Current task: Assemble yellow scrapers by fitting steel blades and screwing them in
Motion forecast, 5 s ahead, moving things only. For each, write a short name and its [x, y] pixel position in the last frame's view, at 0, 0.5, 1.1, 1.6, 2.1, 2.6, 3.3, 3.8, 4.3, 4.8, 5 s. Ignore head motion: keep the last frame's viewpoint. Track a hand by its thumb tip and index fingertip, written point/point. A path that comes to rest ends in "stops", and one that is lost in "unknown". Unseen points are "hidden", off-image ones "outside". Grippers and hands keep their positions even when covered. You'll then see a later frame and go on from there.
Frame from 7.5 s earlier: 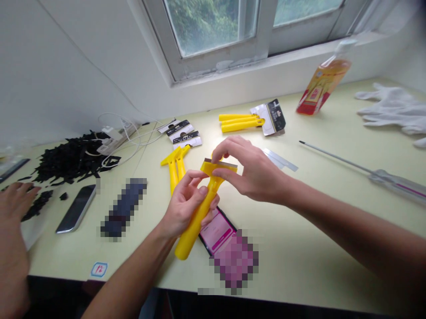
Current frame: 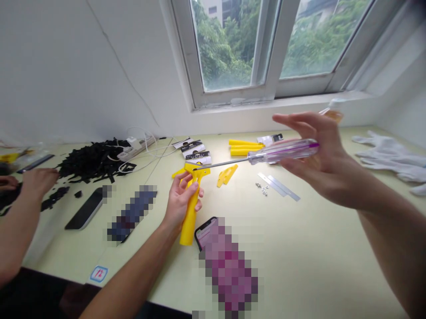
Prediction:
yellow scraper with blade: [192, 204] [187, 194] [224, 188] [242, 153] [271, 130] [259, 142] [233, 161] [235, 180] [230, 182] [229, 179] [227, 180]
purple-handled screwdriver: [256, 158] [259, 168] [279, 231] stops
black and white card sleeve: [198, 157] [198, 157] [198, 157] [200, 157] [205, 156] [215, 164] [231, 165] [248, 170] [240, 175] [243, 174] [240, 177]
left hand: [201, 184]/[192, 176] [190, 177]/[180, 166] [222, 203]/[226, 196] [206, 157]/[197, 150] [213, 162]/[201, 141] [215, 173]/[214, 148] [230, 174]/[230, 148] [242, 158]/[236, 137] [232, 187]/[228, 167] [231, 181]/[236, 159] [230, 181]/[236, 159]
right hand: [281, 157]/[281, 129] [288, 179]/[282, 161] [284, 200]/[267, 181] [259, 152]/[260, 152] [285, 132]/[286, 132] [274, 140]/[275, 141] [247, 159]/[246, 161] [246, 160]/[250, 135] [249, 163]/[247, 151] [247, 160]/[246, 147] [240, 162]/[242, 149]

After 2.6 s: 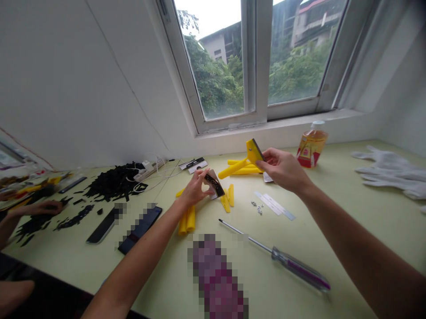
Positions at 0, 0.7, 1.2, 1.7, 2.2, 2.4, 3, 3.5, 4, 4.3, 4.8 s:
yellow scraper with blade: [242, 164] [223, 180] [223, 197] [225, 200] [220, 197] [218, 198] [221, 191] [252, 171] [254, 169] [246, 170] [242, 173]
black and white card sleeve: [214, 183] [225, 184] [238, 189] [236, 194] [236, 192] [234, 194] [238, 186] [270, 170] [269, 166] [269, 170] [269, 170]
yellow scraper handle: [183, 222] [183, 222] [183, 222] [183, 222] [183, 222] [183, 222] [183, 222] [183, 222] [183, 222] [183, 222] [180, 214]
left hand: [213, 192]/[210, 169] [223, 192]/[220, 169] [229, 178]/[221, 161] [227, 205]/[224, 186] [225, 199]/[227, 179] [222, 199]/[225, 179] [220, 196]/[224, 175] [245, 176]/[247, 177] [249, 172]/[256, 171] [231, 170]/[235, 166] [191, 201]/[184, 198]
right hand: [255, 162]/[257, 162] [234, 179]/[236, 180] [232, 180]/[237, 158] [241, 182]/[240, 170] [233, 179]/[236, 168] [228, 181]/[234, 169] [232, 181]/[233, 178] [275, 168]/[274, 167] [280, 165]/[281, 157] [270, 198]/[265, 199] [251, 200]/[248, 201]

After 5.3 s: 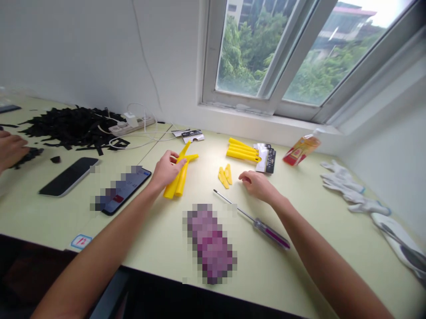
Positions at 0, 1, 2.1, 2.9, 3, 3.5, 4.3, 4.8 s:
yellow scraper handle: [176, 173] [189, 187] [208, 214] [206, 218] [205, 218] [197, 202] [197, 204] [200, 207]
steel scraper blade: [255, 184] [260, 187] [241, 185] [240, 189] [240, 189] [225, 170] [222, 169] [226, 173]
left hand: [186, 160]/[179, 159] [202, 169]/[200, 170] [225, 195]/[230, 191] [226, 197]/[229, 194] [225, 196]/[228, 193] [212, 181]/[214, 177] [210, 179]/[211, 176] [214, 183]/[215, 180]
right hand: [245, 180]/[239, 180] [264, 190]/[262, 182] [238, 183]/[237, 170] [237, 187]/[232, 170] [237, 186]/[231, 169] [251, 184]/[246, 183] [253, 187]/[245, 188] [251, 183]/[249, 179]

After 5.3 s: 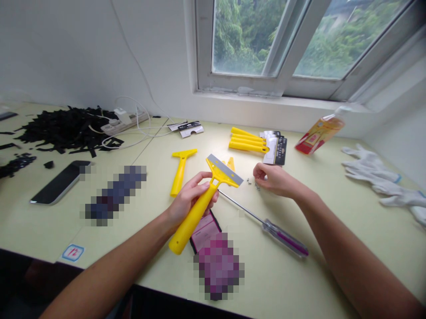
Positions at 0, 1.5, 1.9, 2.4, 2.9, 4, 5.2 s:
yellow scraper handle: [198, 209] [196, 207] [196, 207] [198, 209] [197, 210] [202, 215] [197, 221]
yellow clamp plate: hidden [253, 162] [241, 154] [246, 157] [247, 156] [227, 175] [220, 182]
left hand: [211, 183]/[212, 178] [208, 180]/[210, 176] [209, 181]/[211, 177] [211, 182]/[213, 177] [210, 183]/[213, 178] [216, 189]/[219, 183] [214, 184]/[216, 189]
right hand: [259, 179]/[257, 178] [251, 150]/[260, 158] [251, 153]/[247, 154] [246, 162]/[244, 155] [247, 163]/[241, 164] [228, 171]/[227, 171] [221, 180]/[224, 163]

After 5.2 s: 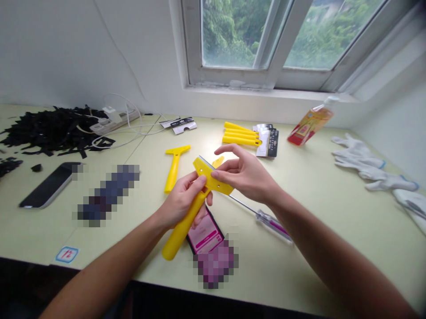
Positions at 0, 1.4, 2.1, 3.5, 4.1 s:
steel scraper blade: [216, 171] [208, 169] [220, 182] [225, 187] [218, 179]
yellow clamp plate: [212, 176] [205, 173] [217, 189] [219, 191] [213, 183]
left hand: [205, 178]/[208, 183] [200, 171]/[202, 179] [216, 188]/[216, 194] [217, 191]/[219, 198] [210, 182]/[212, 189]
right hand: [212, 174]/[214, 157] [249, 186]/[247, 184] [218, 182]/[222, 181] [210, 185]/[209, 170] [211, 177]/[210, 166]

